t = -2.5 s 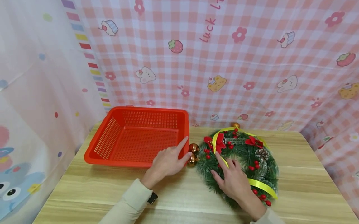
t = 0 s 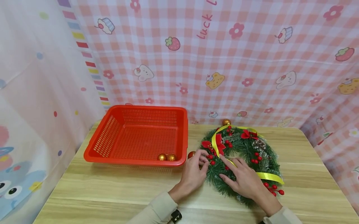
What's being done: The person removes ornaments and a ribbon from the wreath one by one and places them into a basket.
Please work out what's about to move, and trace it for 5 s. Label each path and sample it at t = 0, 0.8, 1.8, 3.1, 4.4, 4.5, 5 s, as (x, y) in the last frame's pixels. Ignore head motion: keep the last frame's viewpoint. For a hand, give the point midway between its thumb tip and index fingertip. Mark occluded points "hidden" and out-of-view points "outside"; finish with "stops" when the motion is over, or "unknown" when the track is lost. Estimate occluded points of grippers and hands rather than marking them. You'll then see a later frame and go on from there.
large shiny copper bauble: hidden (204, 182) (211, 181) (208, 183) (191, 164) (188, 161) (169, 153)
left hand: (207, 157) (206, 157) (215, 158) (215, 159) (194, 140) (191, 137) (172, 130)

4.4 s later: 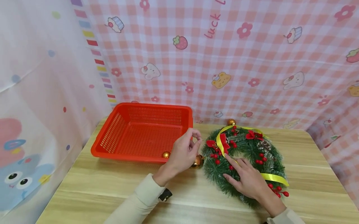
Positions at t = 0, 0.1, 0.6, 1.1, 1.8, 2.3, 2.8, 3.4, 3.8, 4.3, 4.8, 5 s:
large shiny copper bauble: (196, 162) (193, 159) (174, 151) (160, 149) (153, 149) (142, 154) stops
large shiny copper bauble: (199, 160) (199, 160) (199, 160) (199, 160) (199, 160) (199, 160) (199, 160) (198, 163) (202, 167) stops
left hand: (199, 138) (196, 135) (177, 128) (163, 128) (156, 131) (158, 132) (180, 138) (192, 140) stops
right hand: (221, 163) (221, 163) (221, 163) (221, 163) (221, 163) (221, 163) (221, 163) (222, 164) (226, 163) (223, 154) (224, 155) (224, 156)

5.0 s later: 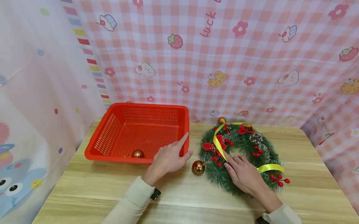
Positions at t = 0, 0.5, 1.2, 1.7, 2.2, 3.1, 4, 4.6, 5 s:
large shiny copper bauble: (198, 167) (199, 172) (200, 170) hidden hidden (211, 177) (212, 180) (211, 179) (210, 176)
left hand: (189, 140) (189, 140) (208, 160) (208, 164) (208, 162) (214, 157) (217, 162) (216, 160) (215, 158)

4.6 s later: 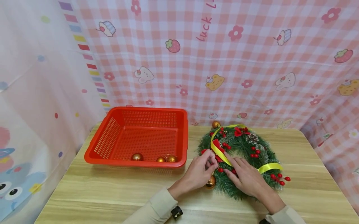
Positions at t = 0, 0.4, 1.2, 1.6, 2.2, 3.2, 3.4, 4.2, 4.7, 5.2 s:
large shiny copper bauble: (210, 182) (209, 179) (201, 157) (191, 150) (165, 145) (163, 135) (167, 130) stops
small gold bauble: (216, 125) (216, 125) (216, 125) (216, 125) (216, 125) (216, 125) (216, 125) (209, 128) stops
left hand: (215, 162) (214, 160) (199, 145) (186, 135) (165, 131) (167, 138) (178, 142) (186, 144) stops
right hand: (222, 160) (222, 160) (222, 160) (222, 160) (222, 160) (222, 160) (221, 160) (224, 162) (210, 151) (206, 152)

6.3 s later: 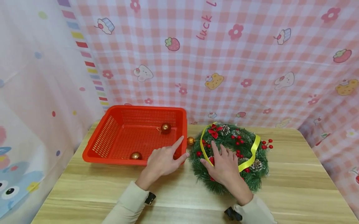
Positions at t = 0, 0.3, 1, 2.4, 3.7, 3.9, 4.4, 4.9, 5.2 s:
small gold bauble: (191, 141) (191, 142) (190, 151) hidden hidden hidden hidden hidden (208, 164)
left hand: (186, 143) (186, 143) (185, 143) (203, 151) (203, 145) (206, 146) (211, 148) (212, 151) (209, 149)
right hand: (205, 149) (204, 149) (207, 159) (216, 163) stops

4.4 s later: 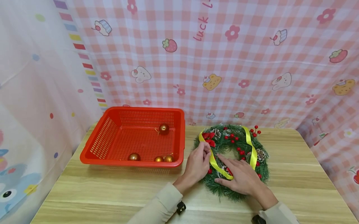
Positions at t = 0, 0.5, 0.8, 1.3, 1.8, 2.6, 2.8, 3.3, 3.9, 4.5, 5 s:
small gold bauble: hidden hidden (206, 165) (193, 157) (174, 146) (157, 145) (156, 146) (153, 152) (148, 159) stops
left hand: (209, 149) (210, 152) (207, 150) (196, 141) (177, 132) (161, 132) (160, 132) (169, 136) (185, 140) stops
right hand: (213, 164) (214, 164) (213, 164) (213, 164) (213, 164) (213, 164) (213, 164) (213, 164) (213, 164) (236, 147) (252, 141)

